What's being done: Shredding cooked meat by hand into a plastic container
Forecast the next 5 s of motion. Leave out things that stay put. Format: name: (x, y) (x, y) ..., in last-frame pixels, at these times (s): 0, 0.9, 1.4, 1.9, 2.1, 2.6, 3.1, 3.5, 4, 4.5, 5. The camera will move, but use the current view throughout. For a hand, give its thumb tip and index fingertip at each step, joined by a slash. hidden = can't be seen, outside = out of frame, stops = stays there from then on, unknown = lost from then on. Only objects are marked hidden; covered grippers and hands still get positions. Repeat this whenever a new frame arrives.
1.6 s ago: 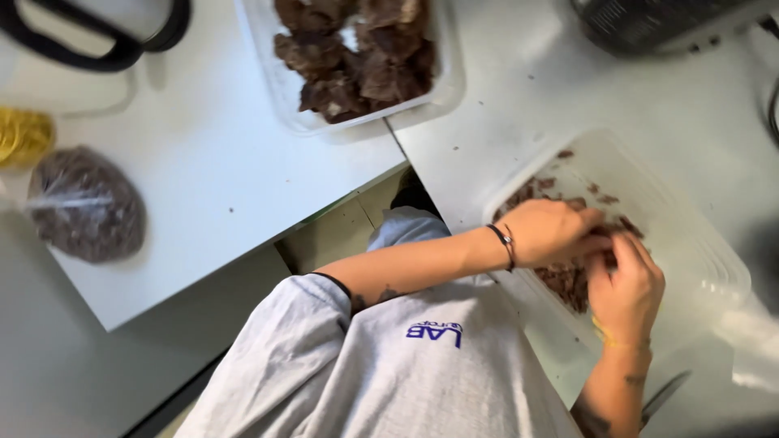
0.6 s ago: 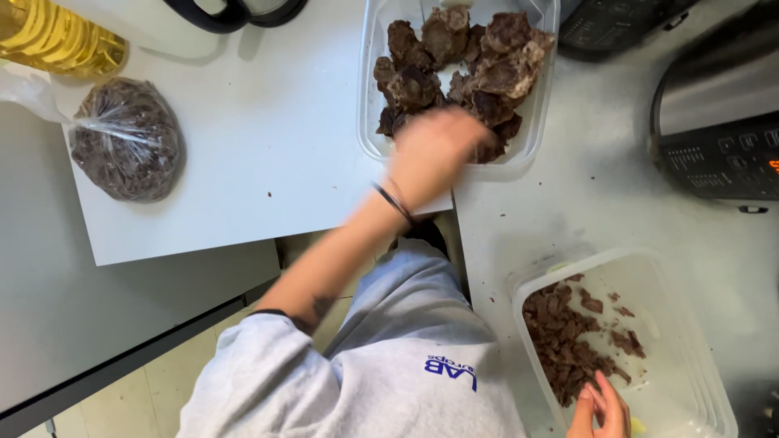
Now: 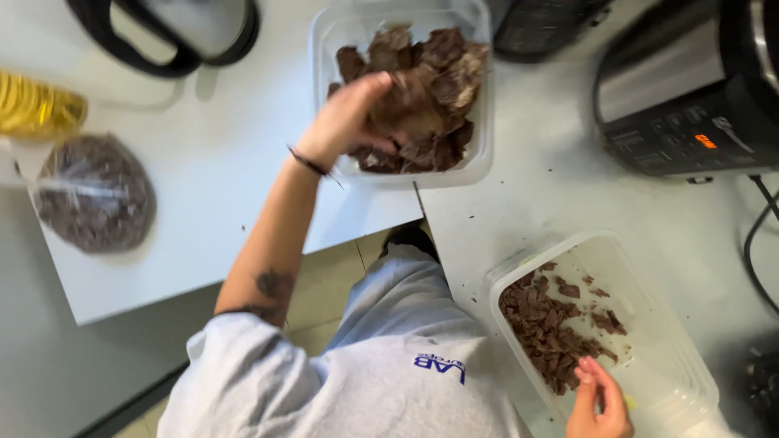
chunk of cooked brown meat: (408, 107) (652, 394) (631, 388) (632, 353) (618, 355) (614, 364) (630, 362) (666, 390) (670, 400) (637, 363) outside
left hand: (387, 80)/(393, 83) (695, 357)/(641, 369) (688, 376)/(609, 362) (686, 341)/(641, 346) (672, 345)/(639, 347) (661, 342)/(639, 365) (655, 332)/(639, 336) (683, 367)/(672, 371) (703, 376)/(677, 376) (650, 301)/(646, 327) (643, 251)/(630, 269)
right hand: (585, 379)/(589, 361) (642, 399)/(643, 395) (624, 431)/(617, 427) (634, 408)/(661, 400) (662, 393)/(718, 396) (648, 394)/(633, 377) (609, 363)/(647, 358) (655, 383)/(681, 386) (650, 405)/(664, 416) (643, 387)/(654, 381) outside

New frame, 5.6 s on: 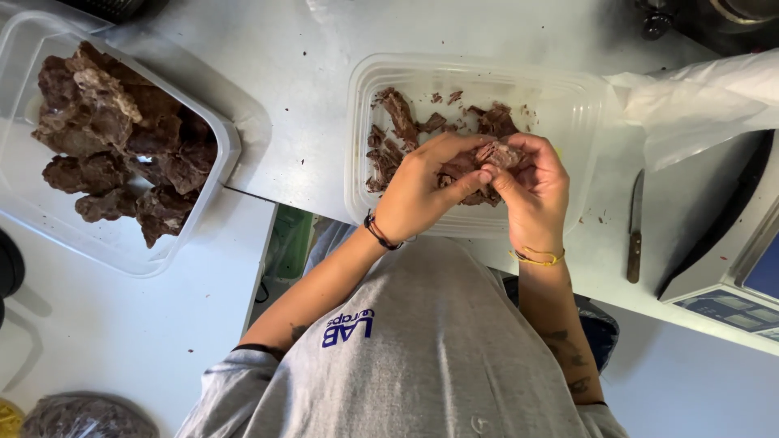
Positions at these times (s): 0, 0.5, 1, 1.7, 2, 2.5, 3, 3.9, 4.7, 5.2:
chunk of cooked brown meat: (497, 156) (478, 168) (438, 156) (450, 172) (446, 165) (436, 177) (425, 164) (442, 176) (418, 179) (440, 181)
left hand: (489, 172)/(485, 136) (474, 184)/(470, 161) (448, 168)/(452, 140) (428, 150)/(435, 138) (441, 189)/(452, 147) (469, 184)/(464, 180) (454, 162)/(464, 144) (465, 171)/(462, 159) (440, 183)/(437, 162) (459, 183)/(456, 171)
right hand: (488, 167)/(509, 145) (473, 193)/(486, 165) (492, 204)/(498, 172) (466, 189)/(469, 184) (477, 178)/(472, 180) (465, 197)/(468, 205) (473, 185)/(476, 160) (477, 169)/(473, 164) (474, 181)/(467, 162) (463, 175)/(467, 174)

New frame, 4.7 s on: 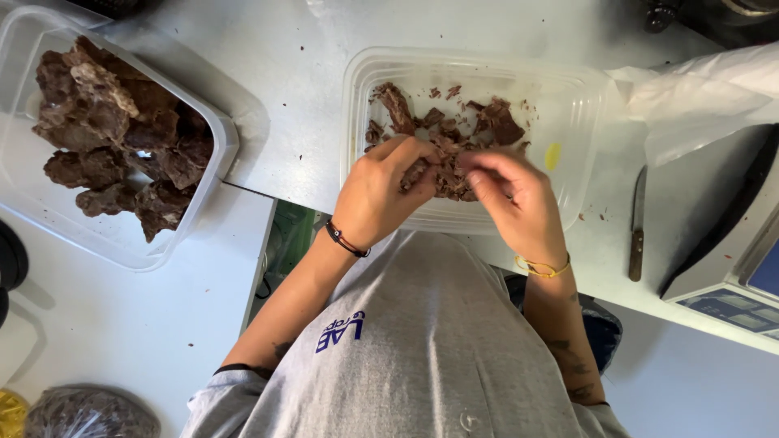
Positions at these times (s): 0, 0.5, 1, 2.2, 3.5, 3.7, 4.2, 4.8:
chunk of cooked brown meat: (416, 173) (438, 175) (424, 160) (463, 155) (442, 142) (452, 152) (450, 150) (443, 155)
left hand: (438, 177)/(436, 155) (457, 177)/(454, 165) (432, 178)/(436, 131) (473, 170)/(467, 144) (442, 157)/(433, 137) (463, 172)/(447, 153) (447, 171)/(437, 146) (450, 170)/(438, 149)
right hand: (473, 176)/(466, 156) (462, 169)/(465, 168) (524, 176)/(511, 150) (488, 161)/(488, 162) (471, 176)/(476, 143) (465, 173)/(475, 163) (470, 186)/(480, 170) (458, 176)/(463, 171)

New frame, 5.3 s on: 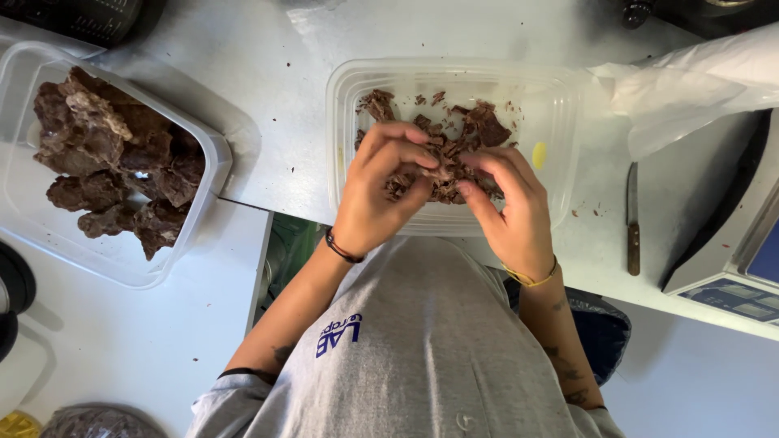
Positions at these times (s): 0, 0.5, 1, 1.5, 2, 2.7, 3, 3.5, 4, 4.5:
chunk of cooked brown meat: (443, 172) (452, 198) (444, 193) (434, 205) (418, 214) (456, 204) (462, 214) (499, 167) (462, 164) (435, 164)
left hand: (429, 175)/(433, 164) (436, 208)/(437, 196) (429, 197)/(437, 191) (418, 201)/(420, 205) (407, 217)/(399, 214) (444, 208)/(448, 217) (457, 216)/(451, 220) (406, 190)/(417, 195) (463, 170)/(450, 164) (423, 168)/(444, 143)
right hand: (462, 177)/(465, 158) (474, 185)/(468, 203) (459, 188)/(456, 195) (449, 196)/(455, 221) (486, 152)/(488, 184) (460, 203)/(454, 204) (470, 207)/(475, 215) (512, 170)/(507, 187) (468, 170)/(471, 183) (496, 170)/(501, 125)

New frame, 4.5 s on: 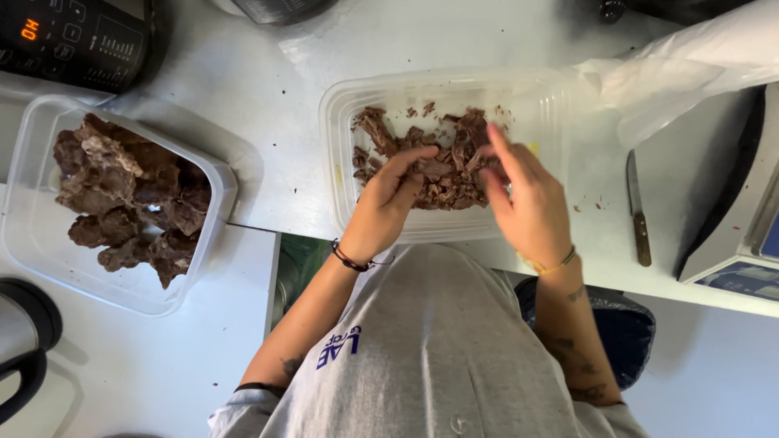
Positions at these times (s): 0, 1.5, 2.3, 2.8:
chunk of cooked brown meat: (428, 168) (427, 180) (443, 182) (446, 177)
left hand: (417, 173)/(436, 147) (431, 173)/(430, 164) (428, 199)/(451, 133) (442, 183)/(450, 135)
right hand: (490, 168)/(489, 125) (480, 179)/(465, 173) (448, 185)/(454, 170) (461, 180)/(460, 164)

